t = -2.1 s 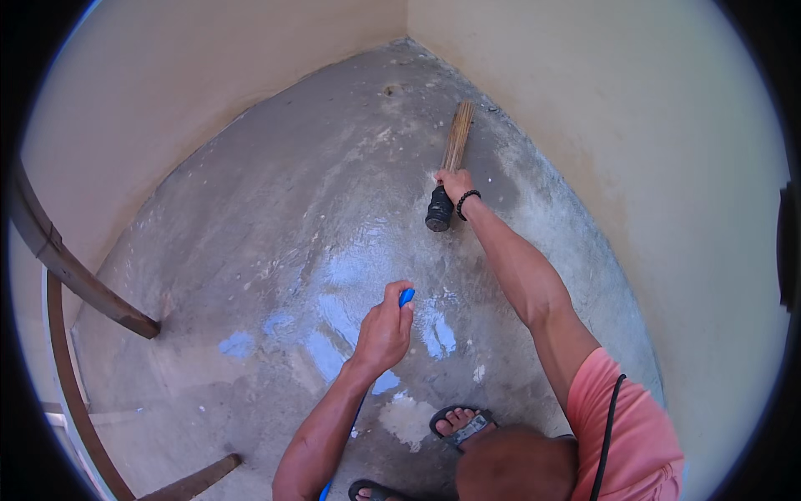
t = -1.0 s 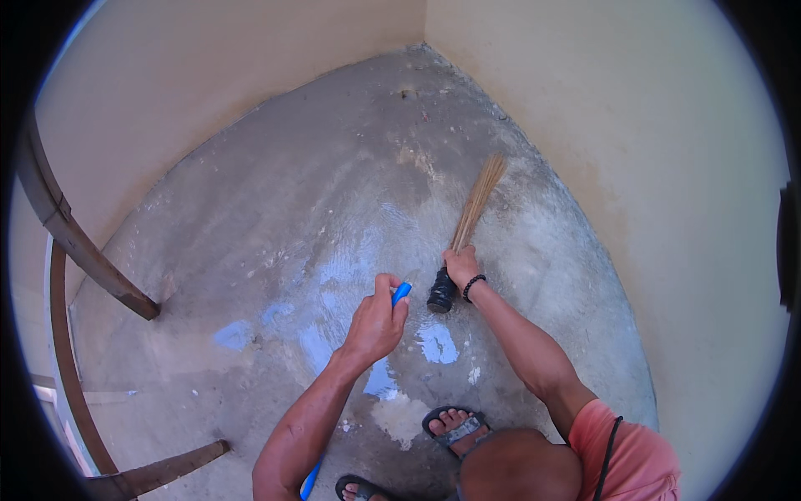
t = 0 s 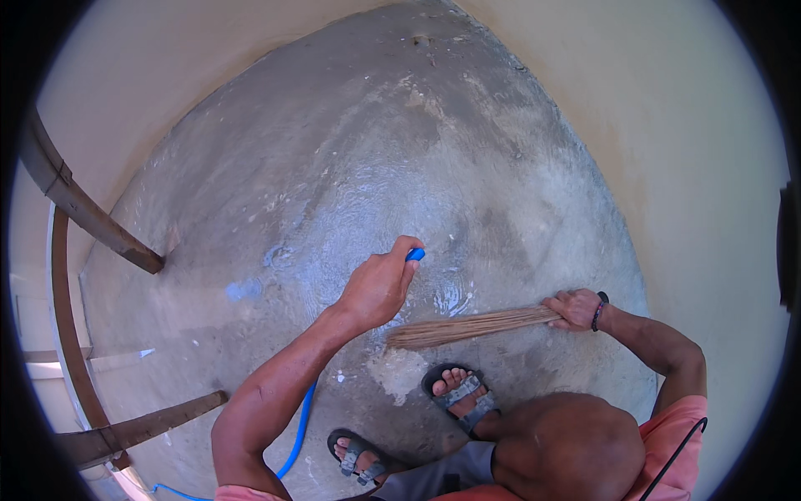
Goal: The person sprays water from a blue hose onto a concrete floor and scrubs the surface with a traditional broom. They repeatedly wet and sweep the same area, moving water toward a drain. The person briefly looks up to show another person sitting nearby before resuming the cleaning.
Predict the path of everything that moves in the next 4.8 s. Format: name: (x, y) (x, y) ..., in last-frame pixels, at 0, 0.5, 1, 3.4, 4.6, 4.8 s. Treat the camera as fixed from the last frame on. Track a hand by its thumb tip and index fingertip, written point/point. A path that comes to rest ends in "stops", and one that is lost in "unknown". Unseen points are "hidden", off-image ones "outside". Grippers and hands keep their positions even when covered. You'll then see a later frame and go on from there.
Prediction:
stick broom with black handle: (488, 323) (430, 269) (459, 121) (224, 154) (406, 86) (373, 122)
blue water hose: (305, 413) (302, 394) (288, 360) (197, 315) hidden hidden
left hand: (414, 262)/(413, 248) (346, 233)/(342, 217) (266, 238)/(260, 212) (208, 191)/(212, 214) (295, 172)/(297, 191) (301, 179)/(302, 197)
right hand: (553, 325)/(548, 302) (496, 294)/(489, 266) (479, 149)/(485, 129) (227, 165)/(238, 150) (415, 107)/(424, 90) (414, 145)/(415, 125)

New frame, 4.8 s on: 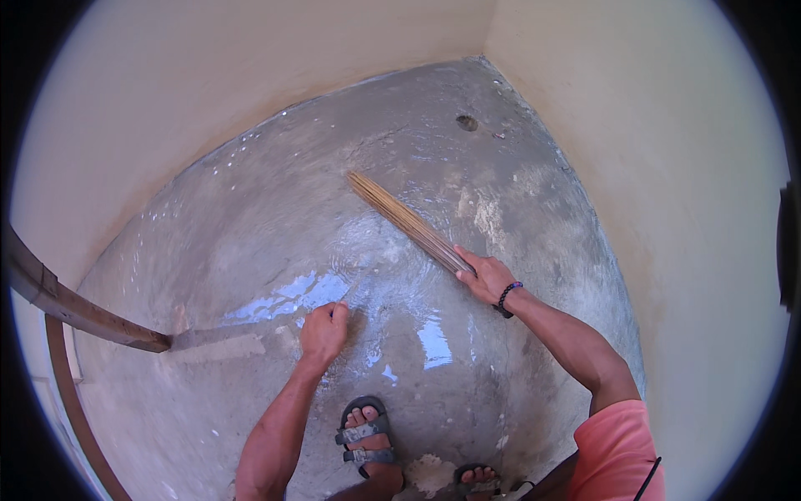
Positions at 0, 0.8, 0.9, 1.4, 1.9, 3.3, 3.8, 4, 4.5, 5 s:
stick broom with black handle: (419, 232) (497, 202) (489, 217) (549, 207) (540, 318) (488, 196) (503, 201) (500, 226) (560, 181) (522, 185)
blue water hose: hidden (302, 454) (302, 459) (309, 434) (330, 406) (401, 264) (398, 266) (409, 267) (411, 268) (341, 346)
left hand: (343, 304)/(341, 316) (365, 309)/(358, 324) (368, 310)/(361, 326) (372, 314)/(365, 328) (386, 292)/(384, 312) (412, 256)/(405, 271) (406, 255)/(402, 271) (416, 255)/(413, 272) (417, 259)/(413, 275) (350, 242)/(355, 262)
right hand: (464, 268)/(464, 241) (535, 250)/(534, 222) (528, 274)/(527, 244) (578, 262)/(581, 236) (515, 342)/(531, 337) (481, 213)/(499, 209) (493, 228)/(510, 220) (486, 246)/(506, 236) (575, 223)/(587, 201) (541, 230)/(547, 206)

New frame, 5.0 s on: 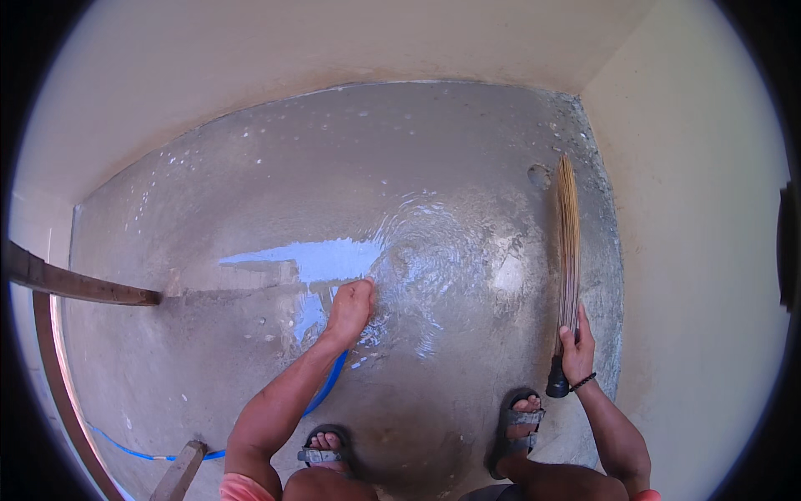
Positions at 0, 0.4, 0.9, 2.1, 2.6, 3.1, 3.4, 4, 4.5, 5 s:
stick broom with black handle: (568, 273) (362, 294) (398, 231) (357, 197) (378, 187) (356, 208) (492, 208) (526, 220) (525, 215) (437, 190)
blue water hose: (328, 386) (326, 446) (322, 438) (320, 406) (323, 382) (219, 477) (330, 394) (148, 488) stops
left hand: (368, 280)/(367, 303) (319, 343)/(322, 366) (266, 304)/(278, 331) (332, 280)/(333, 303) (366, 275)/(358, 294) (370, 278)/(362, 298) (379, 288)/(375, 303) (393, 290)/(380, 307) (402, 300)/(389, 315) (404, 299)/(387, 317)
right hand: (566, 329)/(582, 304) (426, 347)/(414, 304) (417, 264)/(421, 230) (368, 223)/(378, 195) (397, 219)/(399, 188) (380, 239)/(380, 207) (490, 241)/(505, 216) (528, 260)/(538, 232) (534, 250)/(541, 222) (456, 216)/(454, 187)

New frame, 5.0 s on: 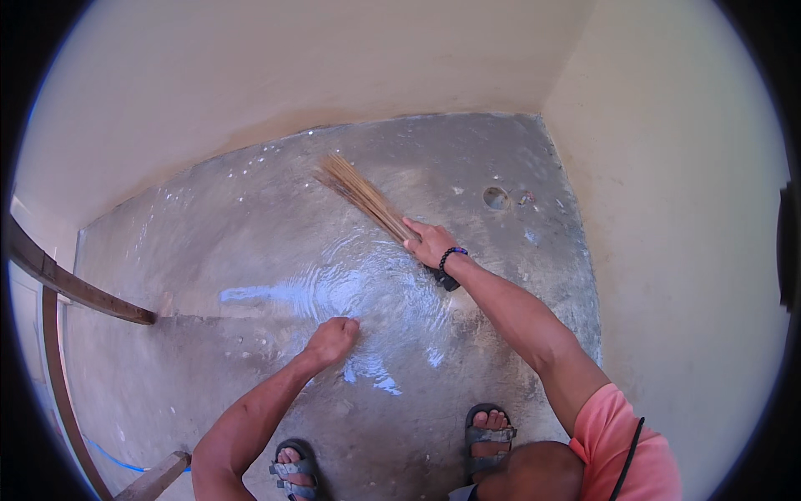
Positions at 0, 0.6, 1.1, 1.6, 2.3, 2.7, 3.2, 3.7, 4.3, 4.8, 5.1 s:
stick broom with black handle: (389, 220) (420, 232) (413, 298) (511, 258) (503, 273) (524, 272) (330, 345) (430, 225) (418, 207) (418, 213) (466, 208)
blue water hose: (123, 463) (122, 469) (124, 464) (127, 469) (127, 475) (305, 417) (240, 451) (199, 465) (203, 458) (367, 351) (368, 352)
left hand: (357, 320)/(345, 338) (352, 321)/(342, 336) (360, 329)/(350, 344) (373, 342)/(363, 354) (372, 340)/(361, 352) (362, 331)/(355, 347) (364, 368)/(363, 383) (337, 350)/(340, 351) (363, 355)/(363, 357) (372, 356)/(367, 353) (370, 357)/(366, 353)
right hand: (407, 243)/(407, 216) (438, 263)/(443, 238) (462, 356)/(457, 324) (534, 314)/(538, 286) (540, 335)/(541, 306) (545, 329)/(551, 302) (403, 355)/(383, 334) (438, 265)/(448, 237) (416, 224)/(429, 208) (430, 236)/(436, 216) (453, 231)/(470, 216)

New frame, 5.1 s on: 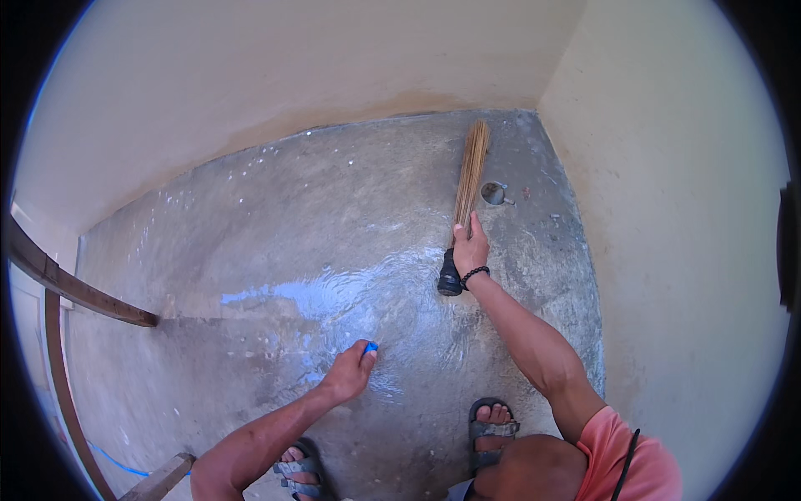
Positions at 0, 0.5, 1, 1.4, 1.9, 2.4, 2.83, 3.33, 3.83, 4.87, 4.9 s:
stick broom with black handle: (466, 203) (491, 237) (432, 230) (435, 264) (539, 247) (466, 270) (335, 238) (440, 220) (479, 237) (509, 251) (504, 261)
blue water hose: (370, 348) (376, 352) (374, 351) (373, 353) (379, 353) (362, 340) (366, 348) (360, 343) (367, 344) (324, 411) (324, 411)
right hand: (453, 227)/(470, 211) (497, 267)/(505, 245) (450, 260)/(454, 238) (468, 314)/(468, 283) (560, 296)/(563, 271) (498, 313)/(498, 285) (367, 258)/(365, 232) (439, 247)/(452, 229) (482, 276)/(493, 253) (529, 306)/(533, 280) (529, 314)/(532, 287)

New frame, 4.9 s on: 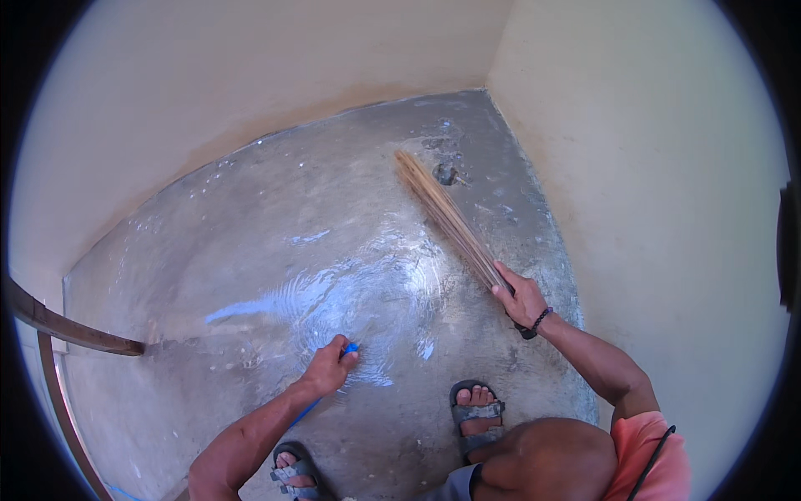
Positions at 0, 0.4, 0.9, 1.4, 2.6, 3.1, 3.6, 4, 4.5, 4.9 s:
stick broom with black handle: (464, 242) (508, 239) (492, 306) (500, 260) (298, 237) (357, 211) (402, 193) (417, 186) (398, 188) (423, 180)
blue water hose: (307, 412) (306, 413) (295, 416) (291, 418) (229, 456) (221, 461) (200, 479) (196, 480) (144, 485) (143, 484)
left hand: (355, 355)/(347, 350) (363, 358)/(355, 351) (355, 356)/(347, 351) (352, 352)/(345, 347) (323, 348)/(320, 345) (336, 349)/(332, 347) (347, 348)/(341, 346) stops
right hand: (497, 291)/(497, 264) (533, 290)/(541, 259) (456, 334)/(476, 324) (465, 294)/(484, 279) (314, 259)/(312, 229) (357, 238)/(369, 210) (400, 224)/(411, 196) (425, 210)/(431, 187) (410, 215)/(415, 191) (413, 204)/(430, 184)

